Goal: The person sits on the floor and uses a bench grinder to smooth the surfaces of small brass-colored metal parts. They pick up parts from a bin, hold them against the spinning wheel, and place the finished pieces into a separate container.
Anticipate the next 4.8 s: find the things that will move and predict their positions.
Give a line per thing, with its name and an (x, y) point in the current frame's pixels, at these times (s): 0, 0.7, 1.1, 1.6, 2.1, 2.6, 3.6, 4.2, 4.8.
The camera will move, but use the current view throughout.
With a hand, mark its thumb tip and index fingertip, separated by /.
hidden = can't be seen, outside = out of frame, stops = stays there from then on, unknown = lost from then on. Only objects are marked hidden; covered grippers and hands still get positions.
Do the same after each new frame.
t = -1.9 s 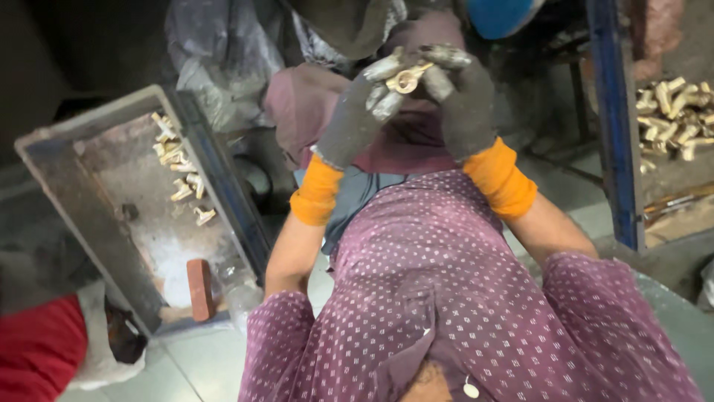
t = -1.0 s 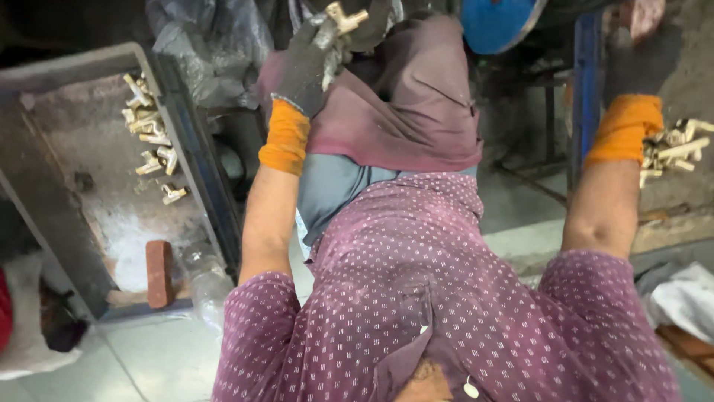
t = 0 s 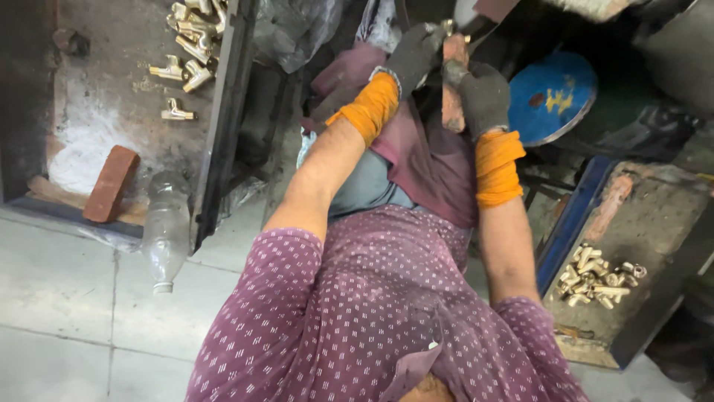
worn reddish polishing compound bar: (453, 82) (538, 103) (665, 143) (639, 186) stops
left hand: (446, 39)/(448, 33) (440, 27)/(450, 16) (448, 18)/(459, 13) (439, 36)/(448, 27) (445, 33)/(455, 23) (442, 16)/(448, 22) (449, 21)/(457, 4) (452, 18)/(453, 18) (449, 12)/(448, 40)
right hand: (453, 67)/(461, 73) (542, 93)/(543, 81) (633, 144)/(661, 154) (622, 118)/(637, 112) (474, 50)/(483, 31) (466, 36)/(463, 37) (467, 41)/(478, 27) (465, 37)/(464, 27) (463, 37)/(461, 32)

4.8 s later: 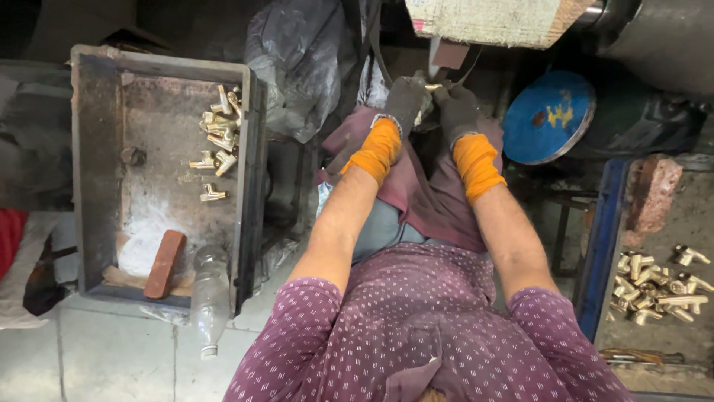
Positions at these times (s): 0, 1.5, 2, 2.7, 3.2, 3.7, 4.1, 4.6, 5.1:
brass tap fitting: (433, 86) (435, 83) (431, 86) (432, 89) (435, 89) (449, 120) (453, 123) (451, 134) (443, 146)
left hand: (423, 73)/(427, 94) (423, 75)/(427, 67) (418, 84)/(424, 73) (421, 77)/(427, 85) (422, 77)/(428, 99) (430, 123)/(436, 107) (432, 140)/(432, 111) (384, 142)/(377, 114) (422, 139)/(430, 122)
right hand: (440, 89)/(439, 85) (442, 90)/(451, 79) (443, 95)/(452, 79) (445, 89)/(449, 83) (447, 89)/(450, 83) (465, 120)/(464, 102) (440, 140)/(459, 109) (453, 149)/(463, 113) (456, 130)/(433, 122)

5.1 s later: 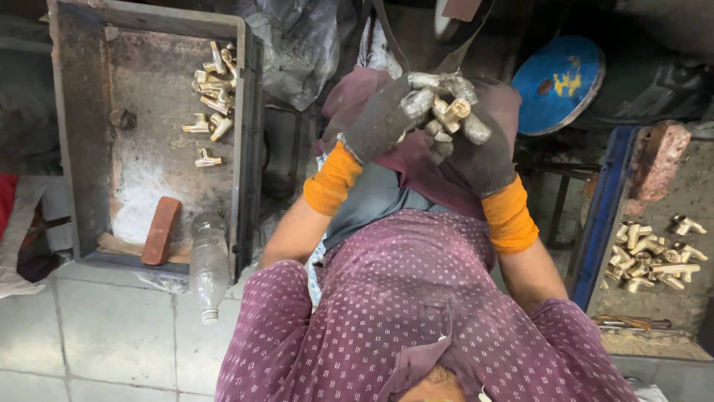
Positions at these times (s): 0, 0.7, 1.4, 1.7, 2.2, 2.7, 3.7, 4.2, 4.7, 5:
brass tap fitting: (450, 112) (450, 47) (450, 40) (441, 47) (441, 45) (436, 47) (437, 46) (439, 45) (453, 97) (455, 104)
left hand: (427, 104)/(436, 86) (429, 41)/(429, 40) (427, 39)/(429, 35) (423, 37)/(423, 47) (422, 39)/(420, 37) (422, 36)/(420, 45) (420, 36)/(420, 42) (425, 38)/(429, 48) (413, 77)/(430, 74) (419, 106)/(428, 88)
right hand: (466, 93)/(441, 85) (453, 57)/(462, 39) (451, 58)/(460, 32) (449, 47)/(454, 44) (444, 59)/(456, 30) (441, 49)/(441, 54) (436, 50)/(456, 33) (448, 41)/(454, 39) (453, 115)/(478, 70) (453, 119)/(477, 83)

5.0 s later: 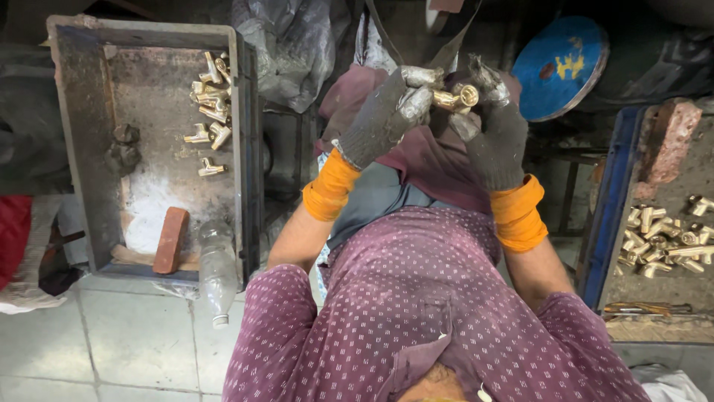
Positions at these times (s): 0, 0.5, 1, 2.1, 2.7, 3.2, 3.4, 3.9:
brass tap fitting: (455, 98) (449, 37) (445, 36) (418, 48) (422, 37) (432, 64) (447, 100) (450, 114)
left hand: (420, 103)/(427, 83) (433, 43)/(429, 30) (427, 32)/(423, 31) (401, 54)/(400, 51) (423, 29)/(422, 35) (423, 77)/(428, 60) (415, 106)/(423, 93) (423, 117)/(426, 98)
right hand: (453, 115)/(477, 75) (448, 55)/(454, 33) (446, 49)/(451, 33) (432, 49)/(440, 47) (439, 38)/(435, 45) (443, 81)/(432, 70) (461, 125)/(448, 102) (457, 136)/(458, 106)

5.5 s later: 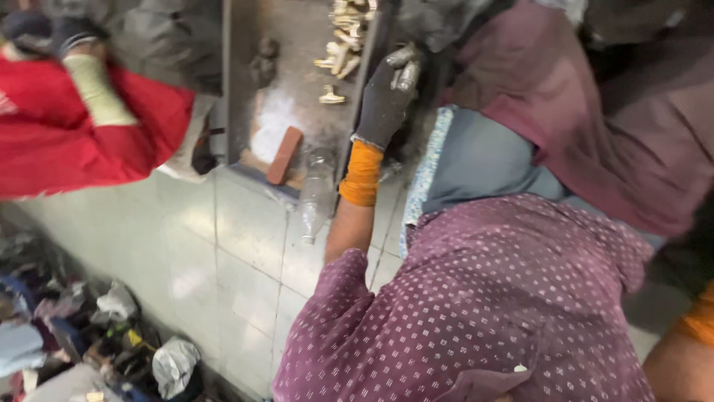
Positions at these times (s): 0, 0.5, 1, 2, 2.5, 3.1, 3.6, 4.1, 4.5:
brass tap fitting: hidden hidden hidden hidden hidden outside (711, 94) (596, 31) (637, 24)
left hand: (411, 74)/(410, 58) (480, 74)/(471, 67) (389, 155)/(387, 143) (537, 72)/(549, 31) (542, 62)/(550, 26) (583, 48)/(587, 20) (620, 49)/(627, 44) (573, 25)/(587, 32) (615, 28)/(628, 21)
right hand: (631, 173)/(641, 157) (636, 176)/(646, 161) (696, 205)/(713, 194) outside unknown

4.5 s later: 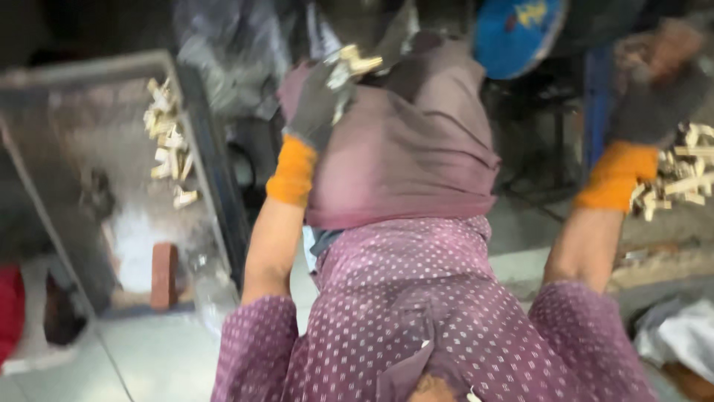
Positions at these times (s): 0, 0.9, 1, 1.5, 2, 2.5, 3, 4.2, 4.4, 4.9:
brass tap fitting: (357, 61) (358, 34) (358, 33) (359, 39) (358, 51) (366, 53) (377, 50) (378, 33) (382, 35) (382, 38)
worn reddish polishing compound bar: (664, 54) (367, 88) (364, 89) (465, 72) (652, 44) (647, 45) (644, 103) stops
left hand: (345, 69)/(351, 60) (352, 45)/(359, 34) (352, 45)/(357, 32) (348, 41)/(355, 34) (348, 53)/(356, 45) (350, 63)/(355, 48) (361, 54)/(369, 40) (363, 38)/(358, 10) (367, 37)/(363, 14) (368, 26)/(369, 30)
right hand: (597, 57)/(620, 54) (372, 66)/(380, 66) (370, 66)/(381, 62) (475, 59)/(475, 46) (629, 47)/(661, 39) (623, 58)/(648, 51) (405, 62)/(406, 38) (392, 44)/(393, 20) (394, 43)/(393, 24) (392, 42)/(386, 32)

